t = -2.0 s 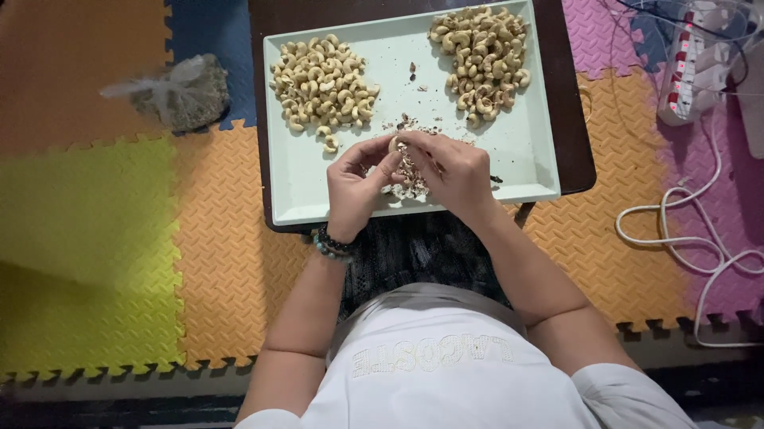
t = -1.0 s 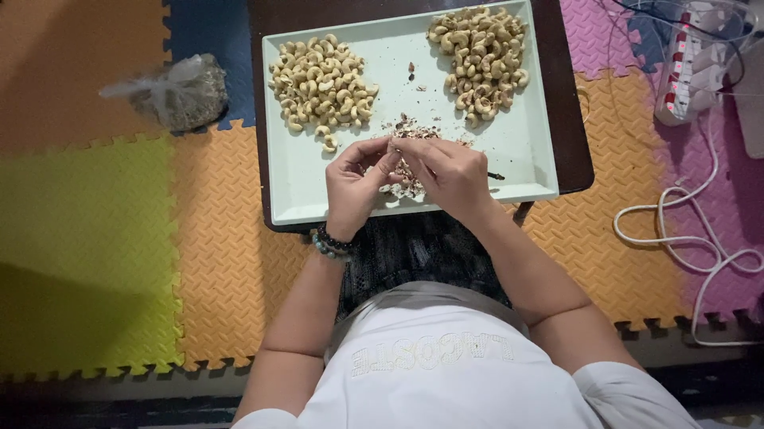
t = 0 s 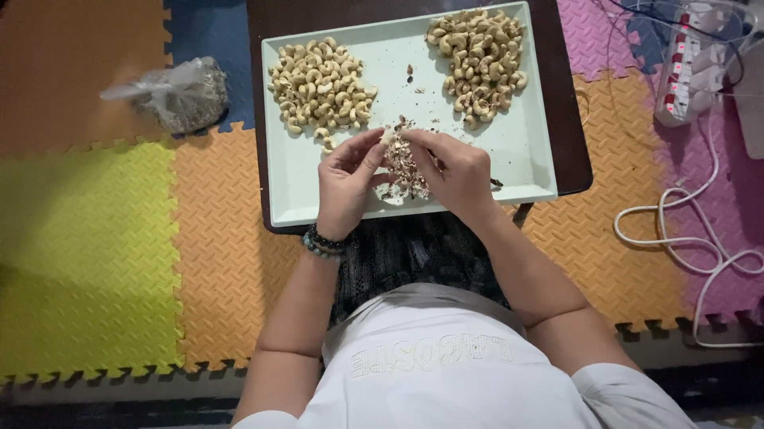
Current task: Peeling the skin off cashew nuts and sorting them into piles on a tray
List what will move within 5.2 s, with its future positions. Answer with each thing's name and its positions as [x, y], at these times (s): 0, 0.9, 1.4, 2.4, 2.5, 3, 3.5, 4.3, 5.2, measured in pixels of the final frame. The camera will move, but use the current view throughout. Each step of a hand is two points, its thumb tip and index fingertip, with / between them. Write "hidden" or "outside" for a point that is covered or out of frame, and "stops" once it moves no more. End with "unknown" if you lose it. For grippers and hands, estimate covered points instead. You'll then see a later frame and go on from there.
small black-handled knife: [494, 182] [493, 180] [508, 185] [481, 140] [476, 137] [440, 156] [491, 169] [484, 179] [485, 177]
cashew nut: hidden hidden hidden [426, 75] [414, 92] [398, 132] [393, 143] [386, 143] [381, 145]
left hand: [382, 145]/[378, 129] [387, 143]/[384, 137] [387, 70]/[393, 67] [419, 81]/[423, 75] [409, 97]/[411, 91] [397, 143]/[394, 122] [390, 150]/[394, 140] [391, 155]/[384, 135] [390, 158]/[378, 138]
right hand: [411, 143]/[402, 135] [410, 144]/[399, 135] [422, 155]/[412, 145] [456, 124]/[456, 102] [449, 116]/[443, 97] [406, 139]/[399, 120] [406, 147]/[395, 128] [397, 157]/[390, 133] [397, 154]/[389, 137]

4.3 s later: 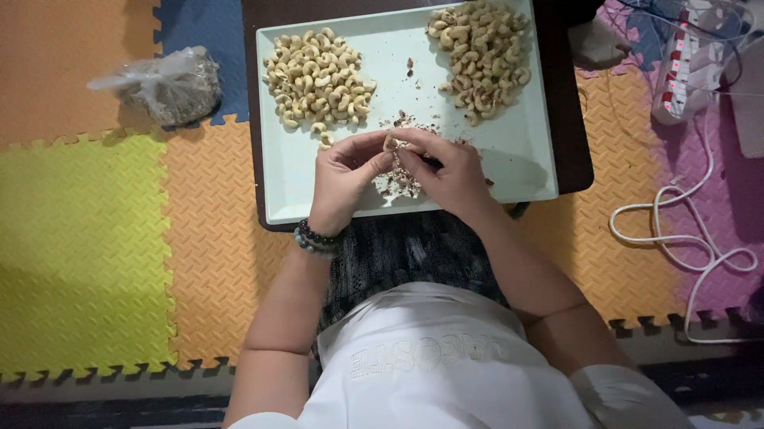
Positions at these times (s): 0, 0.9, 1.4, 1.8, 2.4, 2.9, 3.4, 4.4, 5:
left hand: [394, 155]/[387, 134] [393, 158]/[381, 138] [390, 158]/[382, 144] [386, 156]/[380, 139] [387, 157]/[381, 147] [384, 150]/[383, 146] [362, 139]/[375, 137] [346, 77]/[342, 65] [428, 91]/[436, 84]
right hand: [400, 157]/[394, 133] [401, 155]/[393, 137] [397, 148]/[382, 133] [393, 154]/[382, 131] [398, 154]/[385, 134] [409, 150]/[396, 135] [403, 146]/[394, 129] [396, 171]/[385, 157] [410, 158]/[405, 151]

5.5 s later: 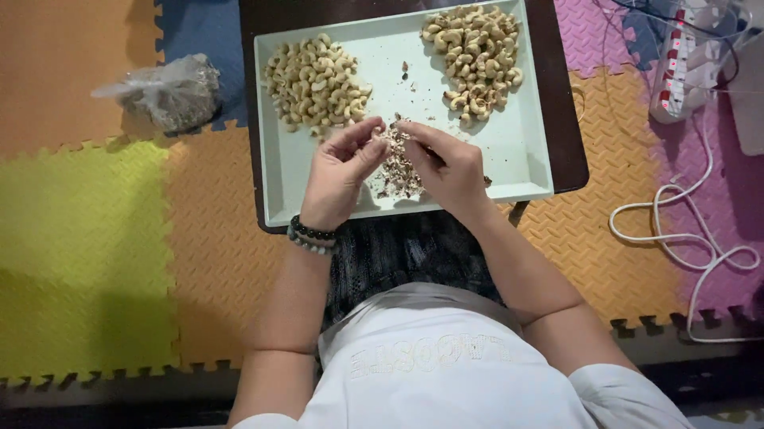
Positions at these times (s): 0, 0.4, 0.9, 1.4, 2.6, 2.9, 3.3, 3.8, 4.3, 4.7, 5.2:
left hand: [381, 141]/[376, 118] [383, 149]/[382, 128] [380, 146]/[382, 138] [367, 135]/[375, 140] [375, 146]/[374, 130] [376, 145]/[375, 130] [375, 147]/[376, 130] [376, 148]/[376, 134] [380, 148]/[380, 130] [385, 148]/[385, 133] [385, 150]/[387, 141]
right hand: [411, 141]/[400, 127] [400, 146]/[389, 134] [402, 147]/[388, 139] [396, 147]/[387, 138] [401, 149]/[387, 135] [401, 152]/[390, 138] [400, 148]/[387, 138] [402, 150]/[390, 137] [402, 146]/[390, 125] [400, 150]/[389, 127] [403, 151]/[386, 132]

